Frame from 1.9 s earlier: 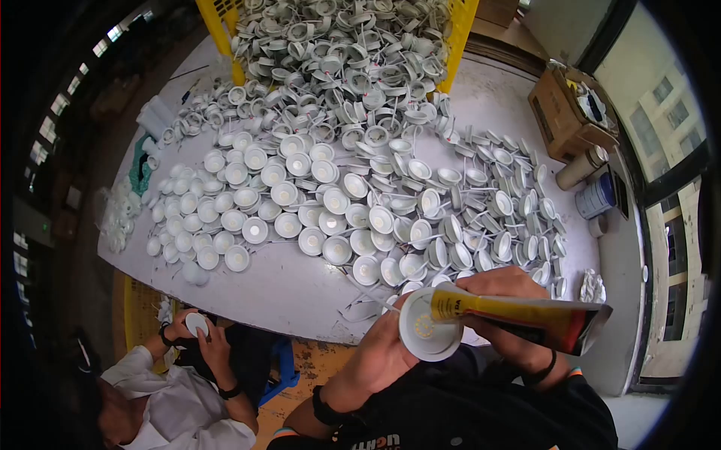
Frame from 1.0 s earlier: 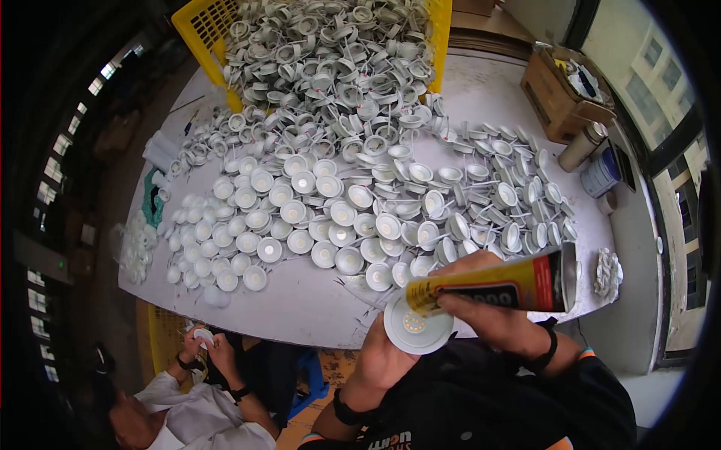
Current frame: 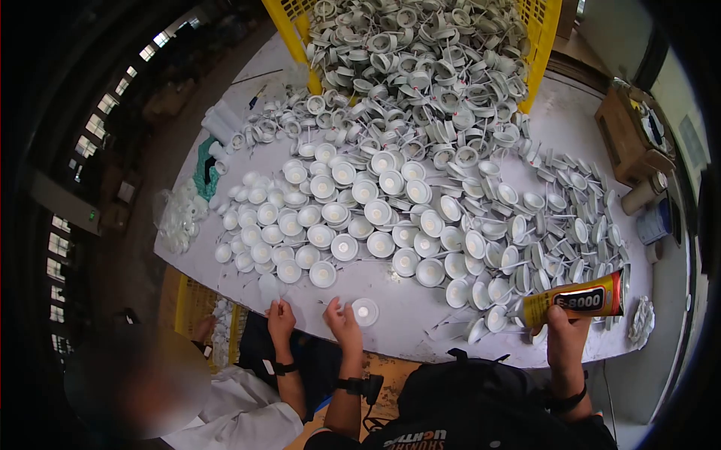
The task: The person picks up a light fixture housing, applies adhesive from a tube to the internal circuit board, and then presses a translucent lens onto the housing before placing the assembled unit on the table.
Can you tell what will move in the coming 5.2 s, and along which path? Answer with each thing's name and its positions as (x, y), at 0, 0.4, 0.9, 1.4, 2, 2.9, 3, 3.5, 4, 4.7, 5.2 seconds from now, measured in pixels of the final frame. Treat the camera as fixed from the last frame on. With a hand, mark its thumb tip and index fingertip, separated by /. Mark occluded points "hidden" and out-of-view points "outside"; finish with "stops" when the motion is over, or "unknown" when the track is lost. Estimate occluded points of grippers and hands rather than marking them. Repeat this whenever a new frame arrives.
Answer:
yellow E-8000 adhesive tube: (575, 300) (563, 278) (570, 271) (611, 301) (622, 324) (611, 336) (613, 337) (615, 343) (597, 328) (559, 309) (556, 288)
white round light housing: (379, 211) (379, 211) (373, 212) (489, 311) (546, 347) (542, 349) (540, 347) (529, 346) (528, 349) (396, 322) (391, 325)
left hand: (343, 303)/(333, 302) (362, 225)/(364, 229) (368, 212)/(366, 220) (472, 304)/(495, 287) (516, 341)/(547, 326) (515, 342)/(545, 328) (512, 341)/(541, 325) (494, 341)/(517, 319) (491, 344)/(522, 323) (382, 310)/(383, 316) (320, 273)/(323, 280)
right hand: (553, 309)/(554, 292) (542, 283)/(543, 274) (554, 274)/(552, 267) (595, 314)/(590, 294) (593, 339)/(594, 314) (574, 342)/(581, 324) (573, 340)/(577, 323) (582, 366)/(583, 348) (561, 343)/(561, 324) (533, 321)/(535, 300) (534, 295)/(533, 281)

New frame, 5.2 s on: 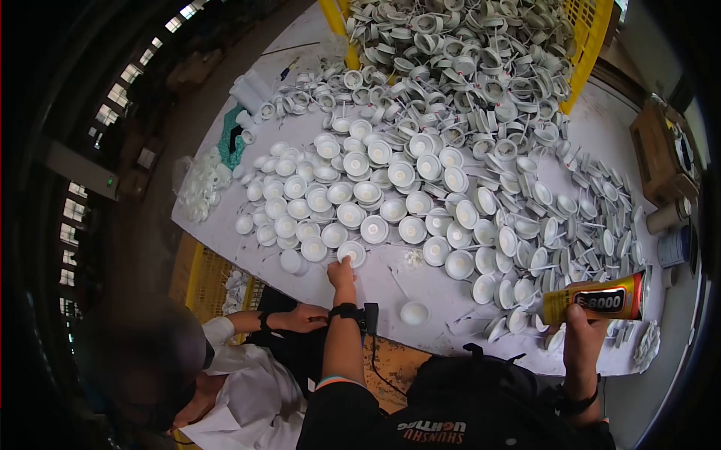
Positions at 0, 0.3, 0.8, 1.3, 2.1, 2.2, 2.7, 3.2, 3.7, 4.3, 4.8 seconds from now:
yellow E-8000 adhesive tube: (594, 301) (609, 311) (645, 340) (650, 350) (639, 360) (638, 363) (640, 368) (625, 347) (620, 325) (605, 306) (607, 289)
white round light housing: (351, 254) (389, 278) (555, 348) (587, 358) (581, 369) (580, 368) (572, 361) (565, 357) (443, 319) (400, 309) (400, 309)
left hand: (345, 254)/(347, 260) (384, 279)/(388, 279) (508, 333)/(530, 300) (557, 349)/(572, 331) (556, 358)/(569, 337) unknown
right hand: (573, 306)/(571, 290) (590, 317)/(586, 298) (629, 353)/(627, 331) (625, 358)/(633, 336) (607, 364)/(620, 348) (606, 367)/(618, 350) (613, 370)/(624, 354) (589, 367)/(592, 352) (600, 333)/(603, 314) (587, 311)/(586, 296) (590, 292)/(587, 281)

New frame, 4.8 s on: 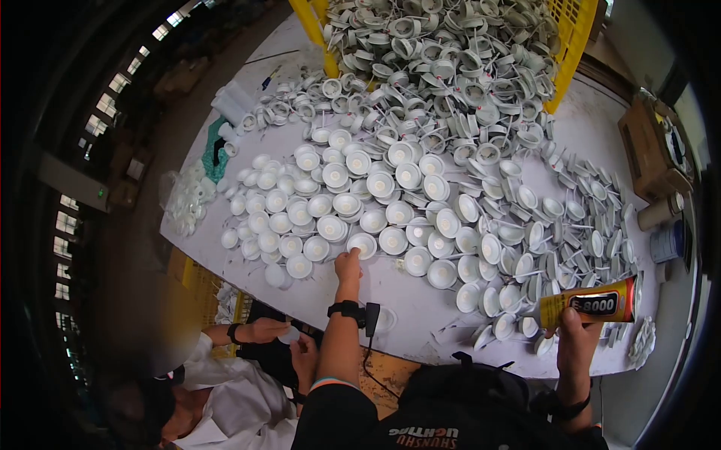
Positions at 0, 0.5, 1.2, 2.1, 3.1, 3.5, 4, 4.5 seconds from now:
yellow E-8000 adhesive tube: (590, 304) (610, 340) (625, 369) (620, 379) (612, 349) (583, 344) (574, 321) (587, 313)
white round light housing: (362, 245) (452, 339) (550, 381) (546, 379) (491, 352) (381, 324) hidden hidden
white round light housing: (392, 241) (392, 241) (392, 241) (392, 241) (392, 241) (392, 241) (392, 241) (384, 254)
left hand: (357, 249)/(355, 255) (442, 330)/(461, 307) (525, 370)/(551, 352) (520, 370)/(545, 348) (463, 340)/(490, 323) (370, 312)/(376, 314) (389, 251)/(392, 258) (383, 258)/(383, 260)
right hand: (571, 308)/(570, 294) (592, 353)/(589, 331) (595, 381)/(605, 354) (589, 379)/(597, 366) (583, 359)/(588, 336) (558, 354)/(559, 336) (552, 327)/(554, 314) (568, 317)/(565, 306)

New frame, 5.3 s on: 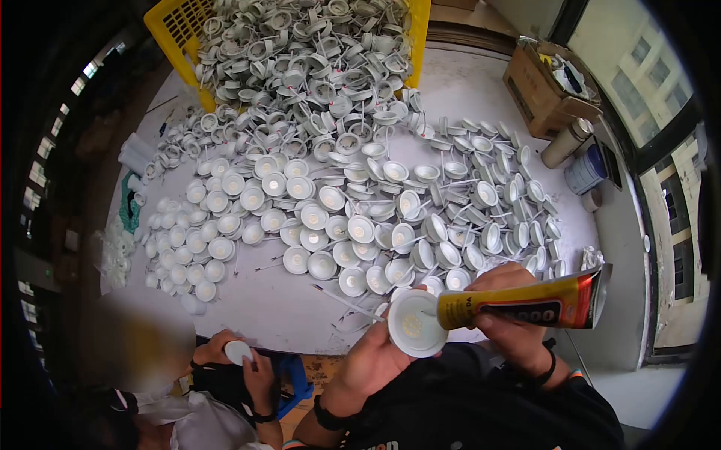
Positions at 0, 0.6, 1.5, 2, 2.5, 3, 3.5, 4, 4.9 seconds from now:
yellow E-8000 adhesive tube: (523, 305) (513, 310) (497, 338) (515, 324) (469, 300) (435, 291) (413, 258) (418, 249) (512, 285)
white round light housing: (418, 323) (420, 338) (411, 339) (407, 327) (376, 339) (279, 322) (266, 315) (266, 315) hidden
white round light housing: (222, 249) (222, 249) (222, 249) (222, 249) (222, 249) (222, 249) (222, 249) (225, 255) (359, 328)
left hand: (376, 313)/(417, 291) (389, 328)/(426, 308) (382, 325)/(433, 311) (367, 317)/(405, 289) (342, 322)/(381, 298) (271, 310)/(288, 314) (219, 257)/(222, 262) (218, 258)/(217, 265) (344, 315)/(360, 298)
right hand: (475, 323)/(482, 292) (461, 324)/(474, 294) (451, 342)/(457, 324) (465, 352)/(463, 334) (416, 323)/(417, 301) (404, 304)/(411, 284) (383, 268)/(395, 255) (390, 259)/(400, 247) (480, 305)/(477, 280)

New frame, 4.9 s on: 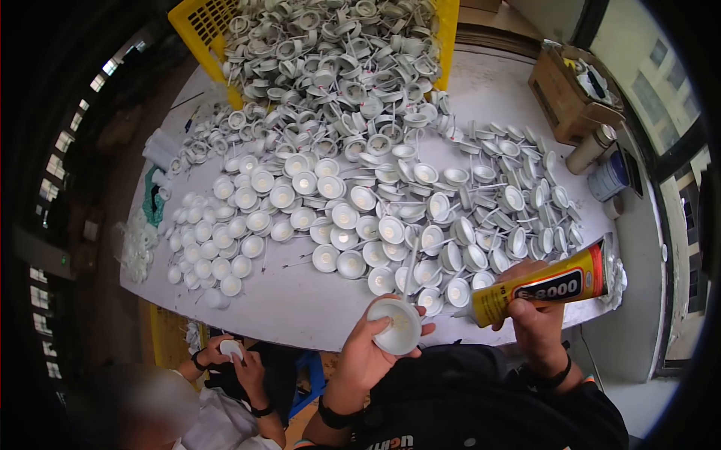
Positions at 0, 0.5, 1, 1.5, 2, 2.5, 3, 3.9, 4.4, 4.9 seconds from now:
yellow E-8000 adhesive tube: (543, 287) (544, 286) (535, 302) (524, 311) (520, 321) (523, 328) (497, 304) (448, 274) (445, 243) (466, 254)
white round light housing: (393, 326) (401, 332) (418, 330) (434, 339) (439, 338) (422, 328) (423, 325) (309, 310) (309, 310) hidden
left hand: (379, 313)/(395, 297) (376, 314)/(398, 290) (388, 316)/(421, 292) (398, 329)/(438, 307) (405, 329)/(442, 307) (384, 322)/(420, 296) (382, 319)/(419, 295) (279, 288)/(273, 289) (255, 224)/(261, 238) (255, 235)/(260, 236)
right hand: (513, 304)/(511, 281) (521, 295)/(519, 269) (496, 322)/(502, 292) (474, 327)/(483, 300) (467, 336)/(477, 309) (481, 346)/(483, 324) (448, 317)/(453, 294) (419, 285)/(426, 271) (419, 253)/(425, 246) (439, 263)/(445, 253)

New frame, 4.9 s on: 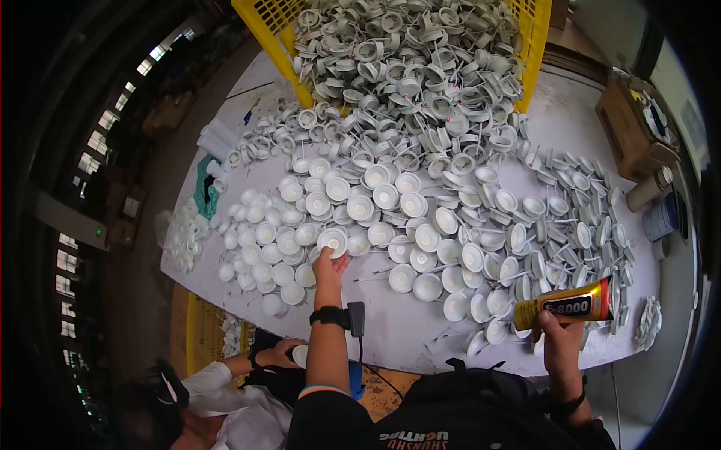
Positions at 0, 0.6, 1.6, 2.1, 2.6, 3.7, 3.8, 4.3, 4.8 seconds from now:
yellow E-8000 adhesive tube: (564, 306) (610, 340) (598, 362) (597, 368) (578, 353) (612, 300) (605, 296) (604, 297) (627, 331)
white round light housing: (332, 242) (495, 352) (525, 373) (512, 367) (510, 362) (380, 321) stops
white round light housing: (381, 234) (381, 234) (381, 234) (381, 234) (381, 234) (381, 234) (381, 234) (348, 266) (486, 345)
left hand: (331, 248)/(334, 248) (476, 352)/(497, 323) (496, 365)/(528, 347) (486, 363)/(516, 344) (480, 354)/(518, 341) (354, 271)/(363, 276) (351, 253)/(361, 261) (354, 266)/(362, 271) (458, 347)/(481, 315)
right hand: (543, 313)/(544, 301) (574, 357)/(580, 336) (561, 368)/(573, 346) (563, 375)/(568, 360) (540, 371)/(547, 351) (603, 300)/(600, 293) (594, 294)/(591, 288) (593, 295)/(592, 288) (618, 340)/(610, 322)

